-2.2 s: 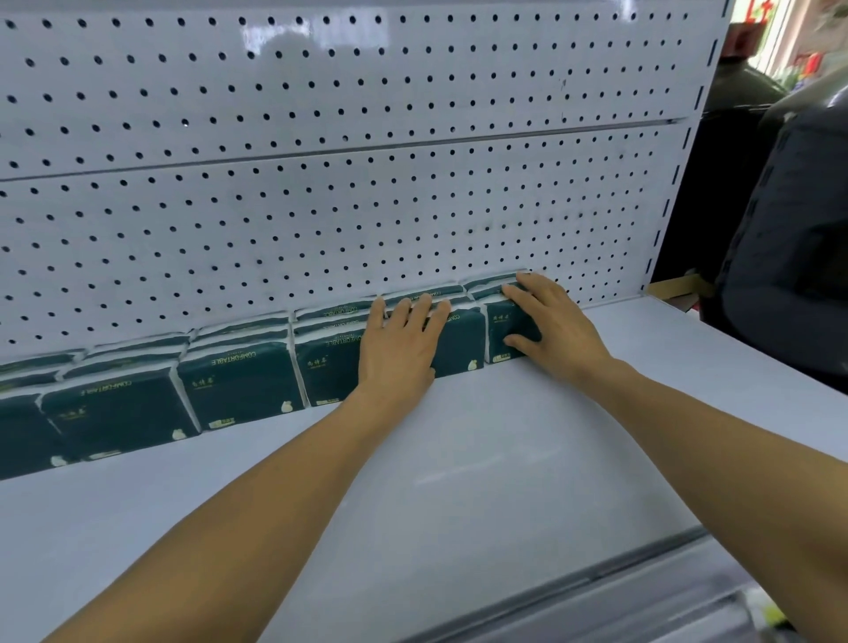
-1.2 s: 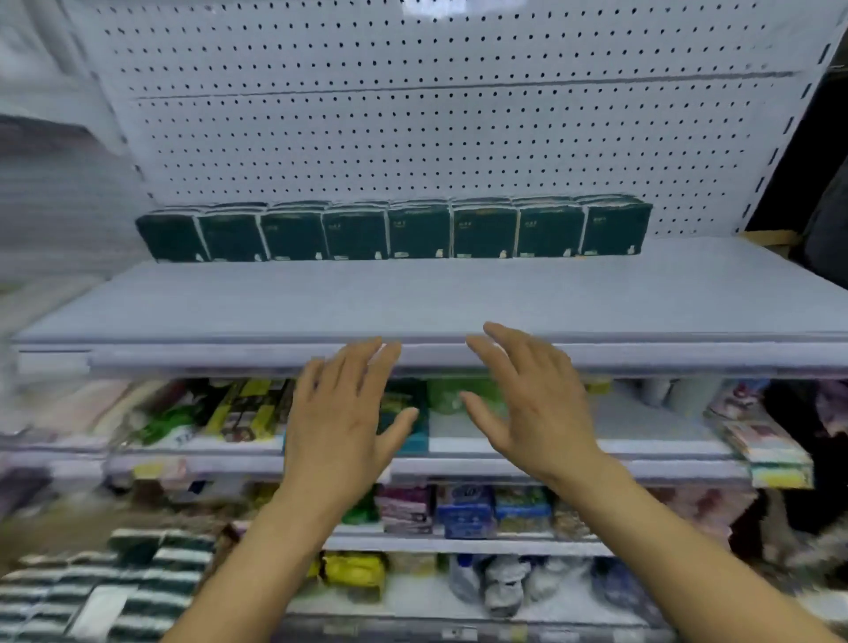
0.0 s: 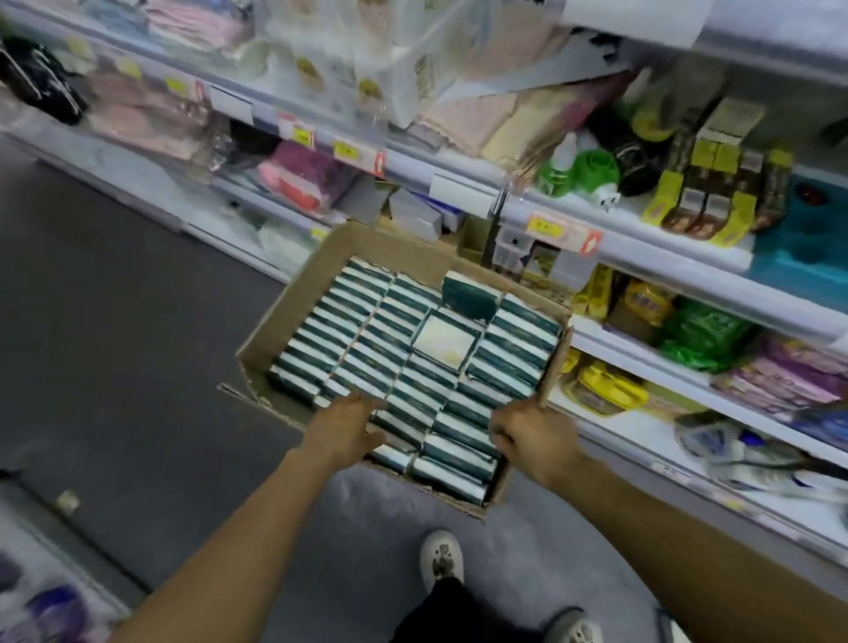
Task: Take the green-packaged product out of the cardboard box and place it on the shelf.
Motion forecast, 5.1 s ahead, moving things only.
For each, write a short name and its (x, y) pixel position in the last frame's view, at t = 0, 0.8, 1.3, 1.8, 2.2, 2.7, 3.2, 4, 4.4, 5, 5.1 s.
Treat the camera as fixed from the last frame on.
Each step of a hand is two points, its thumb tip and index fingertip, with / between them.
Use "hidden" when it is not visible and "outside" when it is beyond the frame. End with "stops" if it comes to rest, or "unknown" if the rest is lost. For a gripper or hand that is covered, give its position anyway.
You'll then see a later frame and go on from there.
green tissue pack: (466, 427) (458, 438) (492, 319) (670, 20) outside outside outside outside stops
green tissue pack: (395, 427) (389, 411) (405, 317) (499, 43) outside outside outside outside outside outside outside
left hand: (383, 433)/(384, 400) (372, 419)/(373, 403) (381, 311)/(394, 289) (458, 2)/outside outside outside outside outside outside outside outside
right hand: (493, 422)/(493, 427) (490, 413)/(488, 422) (531, 277)/(511, 294) outside outside outside outside outside outside outside outside

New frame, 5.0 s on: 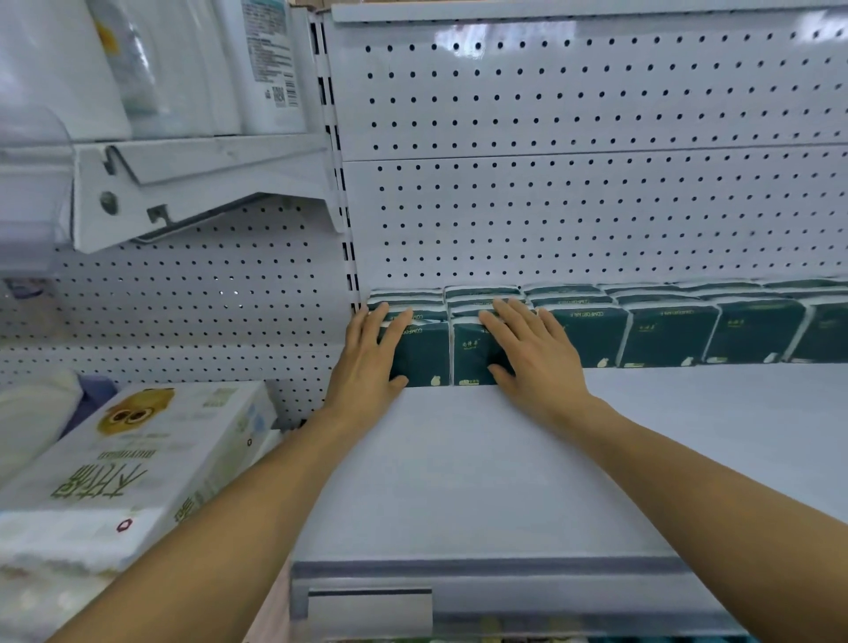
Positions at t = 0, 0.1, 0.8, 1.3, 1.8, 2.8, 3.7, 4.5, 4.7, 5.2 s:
green tissue pack: outside outside outside outside outside outside outside (678, 445) (640, 388) (589, 354)
green tissue pack with white back: outside outside outside outside outside outside outside (515, 454) (523, 417) (533, 407)
left hand: (401, 371)/(402, 305) (404, 372)/(404, 306) (390, 464)/(360, 386) outside outside outside outside (481, 435)/(473, 401) (548, 451)/(473, 384) (524, 402)/(490, 389)
right hand: (498, 366)/(489, 315) (498, 367)/(489, 315) (465, 449)/(477, 382) outside outside outside outside (695, 459)/(688, 396) (659, 397)/(653, 346) (611, 365)/(606, 325)

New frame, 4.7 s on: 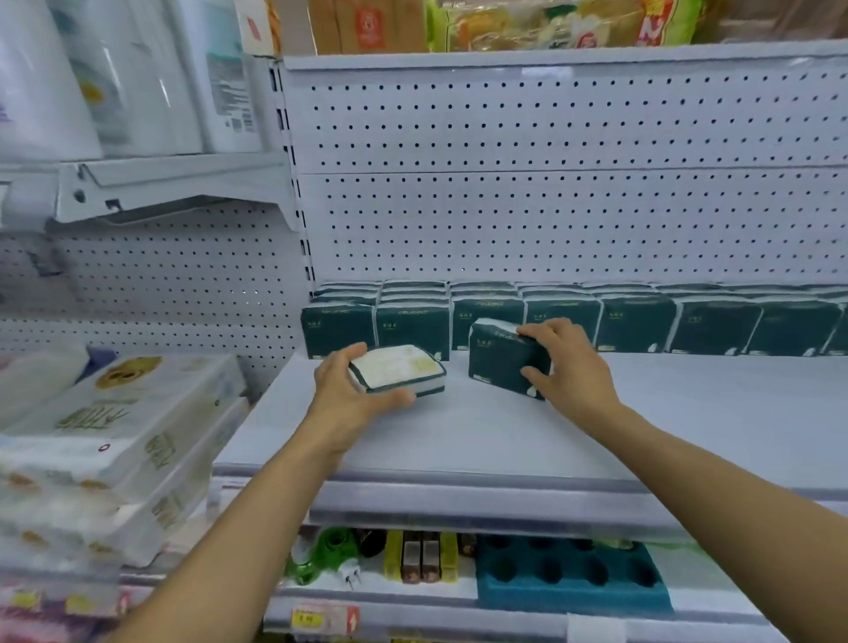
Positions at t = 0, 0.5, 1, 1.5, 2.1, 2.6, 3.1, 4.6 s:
green tissue pack: (507, 358) (485, 335) (493, 331) stops
green tissue pack with white back: (399, 370) (414, 366) (438, 343) (574, 357) (570, 334) (563, 332) stops
left hand: (411, 394)/(370, 347) (402, 360)/(387, 353) (394, 316)/(416, 352) (495, 358)/(480, 330) (474, 362)/(489, 310) (479, 361)/(487, 309) (505, 350)/(491, 294) outside
right hand: (526, 367)/(525, 326) (507, 345)/(503, 312) (470, 332)/(469, 297) (591, 368)/(597, 369) (588, 343)/(609, 335) (580, 333)/(604, 333) (593, 344)/(615, 314) outside

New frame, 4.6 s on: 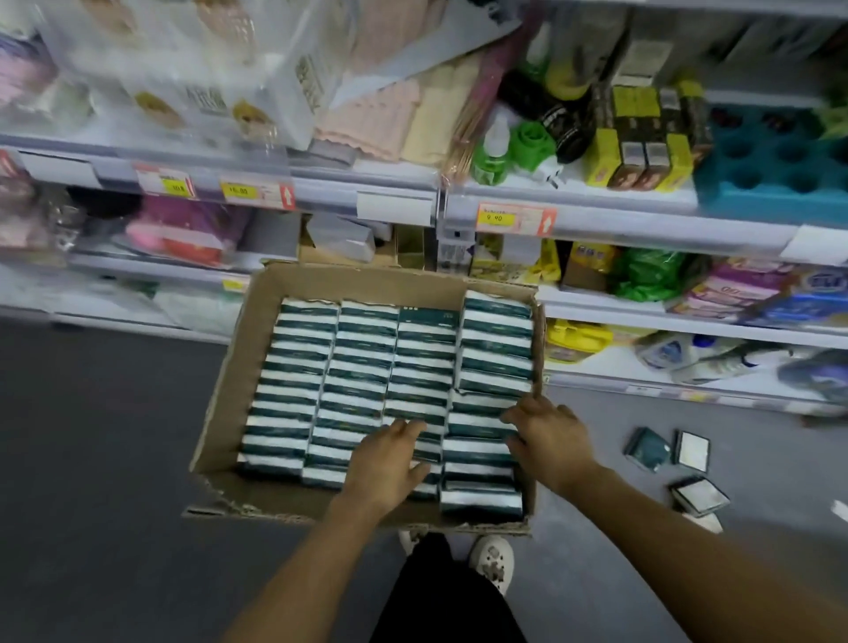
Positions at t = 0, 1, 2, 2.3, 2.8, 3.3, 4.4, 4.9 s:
green tissue pack: (482, 404) (496, 399) outside outside outside outside outside outside
green tissue pack: hidden (410, 434) outside outside outside outside outside outside
left hand: (430, 456)/(426, 412) (400, 418)/(383, 413) outside outside outside outside outside outside
right hand: (510, 432)/(502, 411) (536, 380)/(537, 387) outside unknown

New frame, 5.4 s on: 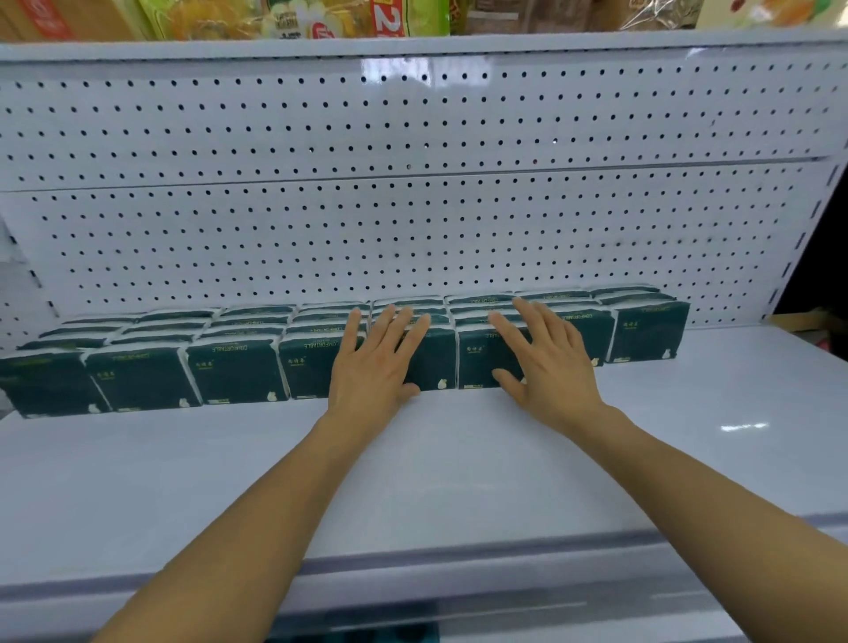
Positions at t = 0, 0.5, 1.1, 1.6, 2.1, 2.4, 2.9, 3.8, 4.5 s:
green tissue pack: hidden hidden hidden outside outside outside outside (654, 429) (585, 359)
green tissue pack: hidden hidden hidden outside outside outside outside (503, 561) (515, 392)
left hand: (421, 376)/(420, 307) (337, 600)/(307, 513) outside outside outside outside outside (454, 516)/(443, 481) (498, 377)/(484, 358)
right hand: (500, 370)/(500, 316) (427, 553)/(431, 468) outside outside outside outside outside (740, 439)/(705, 401) (614, 366)/(612, 330)

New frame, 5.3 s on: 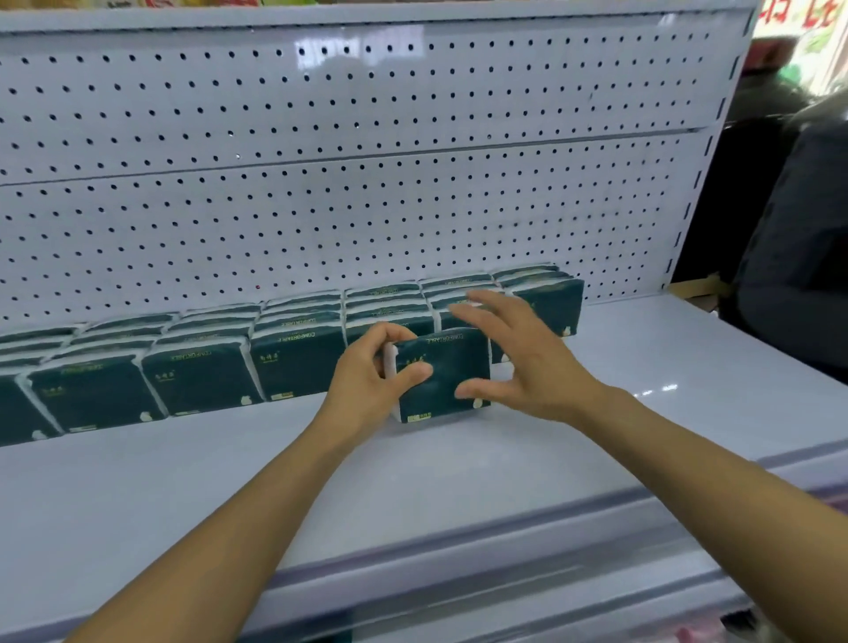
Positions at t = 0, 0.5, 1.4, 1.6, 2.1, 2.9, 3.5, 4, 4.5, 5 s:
green tissue pack: (443, 375) (562, 361) (552, 320) (552, 319) (586, 333) hidden hidden hidden hidden hidden
left hand: (435, 361)/(421, 339) (514, 338)/(501, 303) (468, 340)/(488, 285) (474, 345)/(488, 285) (452, 419)/(438, 351) outside outside outside outside outside
right hand: (457, 380)/(455, 305) (582, 355)/(573, 326) (548, 331)/(551, 276) (547, 334)/(549, 278) (527, 414)/(530, 352) outside outside outside outside outside

